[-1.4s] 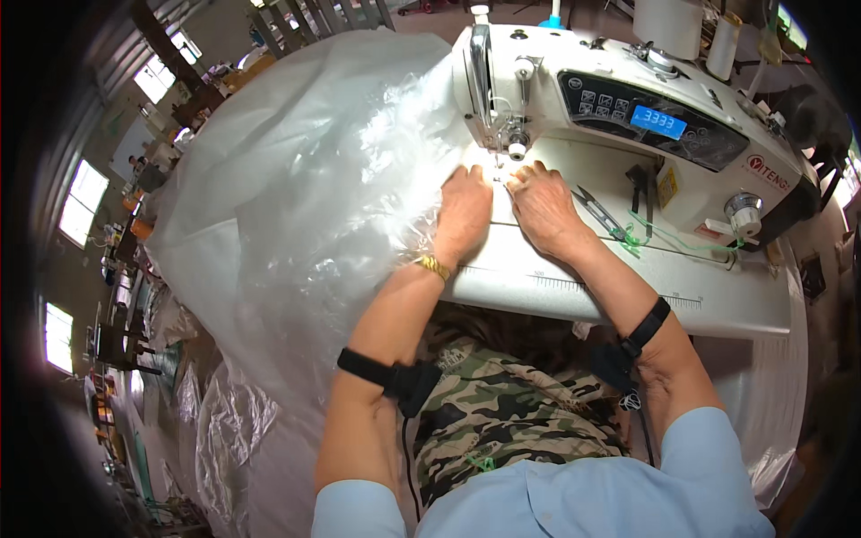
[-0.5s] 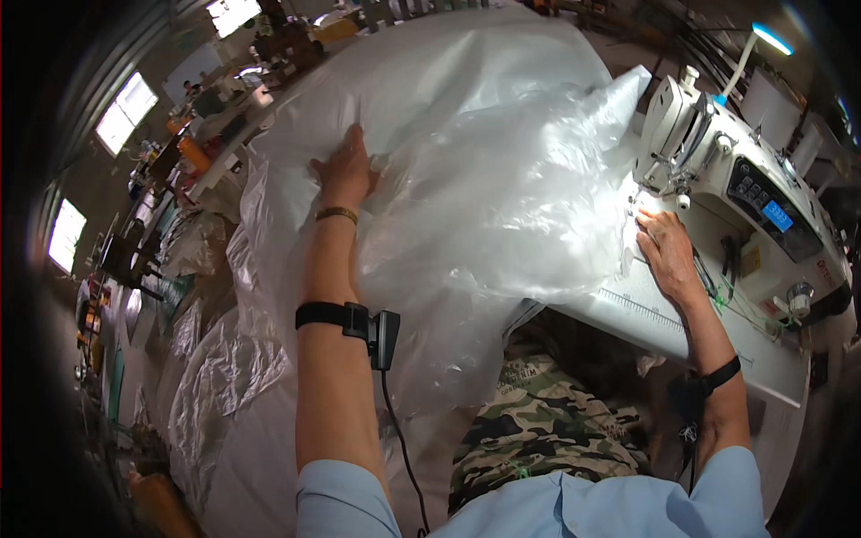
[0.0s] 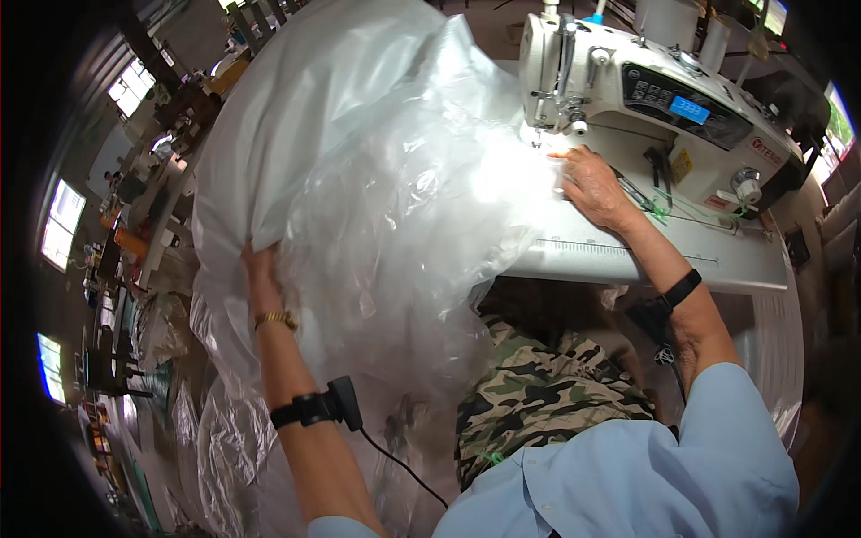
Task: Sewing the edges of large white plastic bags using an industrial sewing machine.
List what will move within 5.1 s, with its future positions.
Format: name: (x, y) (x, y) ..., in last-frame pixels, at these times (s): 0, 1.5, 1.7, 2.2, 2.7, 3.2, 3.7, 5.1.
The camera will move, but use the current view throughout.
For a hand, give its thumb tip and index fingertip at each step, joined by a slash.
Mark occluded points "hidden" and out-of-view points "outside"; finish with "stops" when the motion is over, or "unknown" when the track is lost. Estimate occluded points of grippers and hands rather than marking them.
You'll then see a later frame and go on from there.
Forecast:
large white plastic bag with clear liner: (370, 202) (358, 322) (360, 321) (377, 342) (385, 365) (392, 362) (387, 373) (403, 281)
left hand: (264, 233)/(266, 227) (433, 349)/(427, 325) (426, 397)/(415, 382) (478, 415)/(474, 407) (534, 394)/(511, 395) (526, 397)/(518, 401) (519, 407)/(511, 411) (511, 345)/(518, 326)
right hand: (557, 182)/(555, 170) (501, 349)/(496, 350) (485, 366)/(492, 350) (489, 382)/(491, 395) (510, 425)/(511, 434) (515, 435)/(523, 442) (528, 425)/(530, 417) (516, 225)/(520, 186)

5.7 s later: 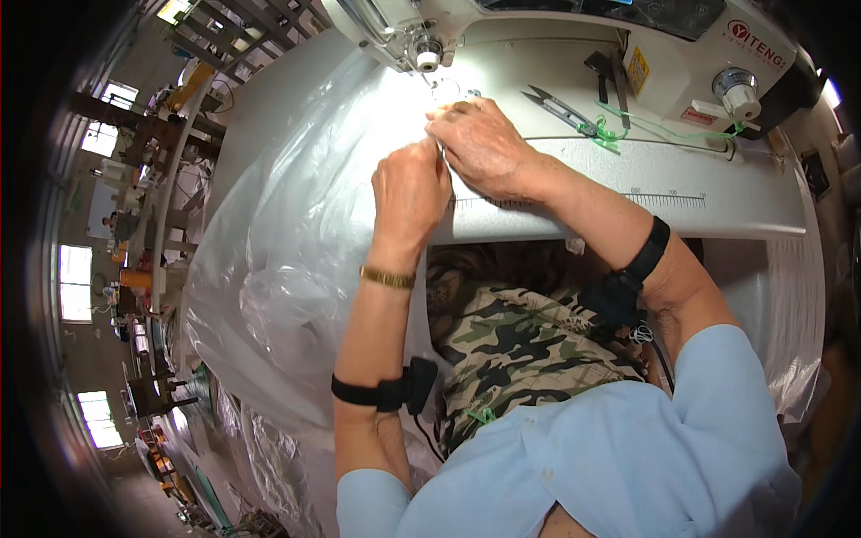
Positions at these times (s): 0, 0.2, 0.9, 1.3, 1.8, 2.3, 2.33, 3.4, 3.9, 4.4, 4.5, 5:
large white plastic bag with clear liner: (316, 242) (310, 255) (321, 326) (315, 304) (319, 319) (321, 319) (322, 321) (336, 326) (304, 312) (320, 330) (325, 338) (329, 343)
left hand: (434, 161)/(430, 164) (434, 194)/(414, 161) (375, 403)/(369, 395) (410, 292)/(400, 287) (409, 336)/(393, 332) (400, 347)/(397, 344) (403, 352)/(400, 348) (470, 367)/(461, 368) (375, 396)/(378, 381) (442, 386)/(443, 380) (446, 384)/(445, 380) (451, 399)/(443, 361)
right hand: (446, 142)/(439, 135) (457, 140)/(441, 129) (453, 202)/(468, 186) (440, 334)/(449, 337) (488, 375)/(479, 372) (488, 378)/(482, 374) (486, 379)/(481, 375) (470, 402)/(482, 401) (380, 348)/(364, 336) (466, 299)/(456, 291) (470, 240)/(454, 238) (456, 181)/(443, 181)

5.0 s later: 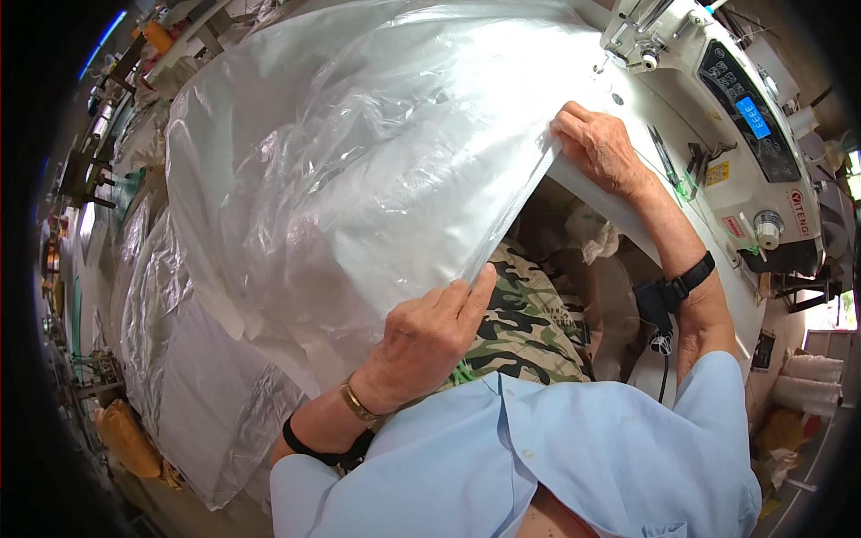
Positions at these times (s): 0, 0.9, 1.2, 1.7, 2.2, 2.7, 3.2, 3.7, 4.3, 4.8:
large white plastic bag with clear liner: (357, 182) (424, 102) (427, 83) (411, 84) (386, 115) (401, 131) (377, 151) (378, 155) (379, 169) (377, 178)
left hand: (454, 311)/(485, 264) (503, 229)/(509, 228) (546, 173)/(536, 177) (571, 113)/(571, 112) (462, 120)/(470, 94) (496, 192)/(494, 159) (481, 258)/(477, 233) (478, 272)/(479, 267) (491, 303)/(490, 298) (490, 307)/(481, 304)
right hand: (568, 139)/(561, 130) (567, 122)/(572, 96) (566, 118)/(573, 93) (581, 104)/(582, 84) (561, 189)/(563, 171) (491, 298)/(477, 295) (479, 303)/(470, 298) (488, 316)/(475, 311) (471, 343)/(476, 341) (460, 348)/(469, 347)

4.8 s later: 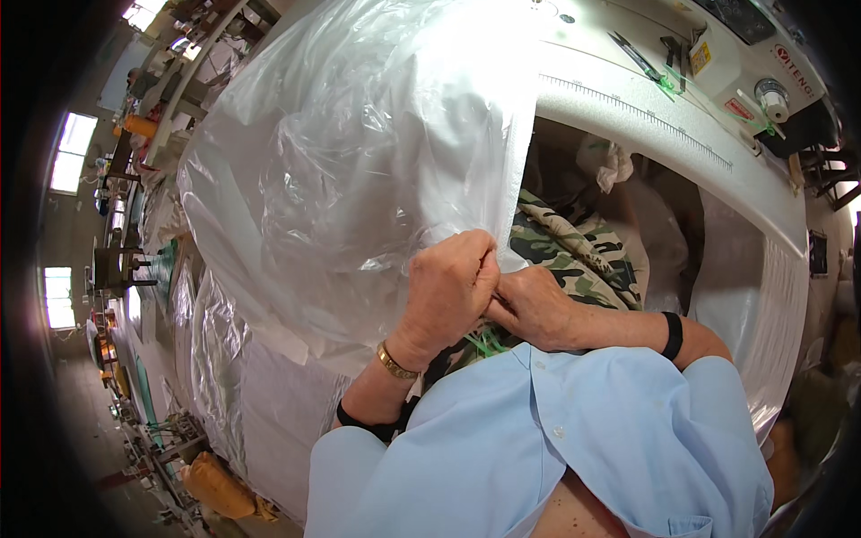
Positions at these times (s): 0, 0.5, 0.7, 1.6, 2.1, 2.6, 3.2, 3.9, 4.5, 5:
large white plastic bag with clear liner: (357, 168) (350, 123) (361, 119) (353, 167) (372, 124) (379, 79) (384, 58) (362, 99) (390, 45) (362, 53)
left hand: (495, 253)/(486, 253) (426, 239)/(421, 239) (434, 253)/(437, 247) (472, 280)/(477, 259) (465, 273)/(481, 238) (477, 211)/(484, 207) (510, 78)/(504, 89) (429, 218)/(428, 193) (307, 157)/(294, 134) (500, 75)/(502, 67)
right hand: (485, 304)/(496, 302) (484, 201)/(484, 189) (366, 242)/(348, 225) (531, 82)/(525, 75) (511, 81)/(514, 74) (512, 67)/(514, 43) (516, 56)/(522, 37) (549, 97)/(554, 80) (492, 159)/(487, 162) (481, 177)/(474, 181)

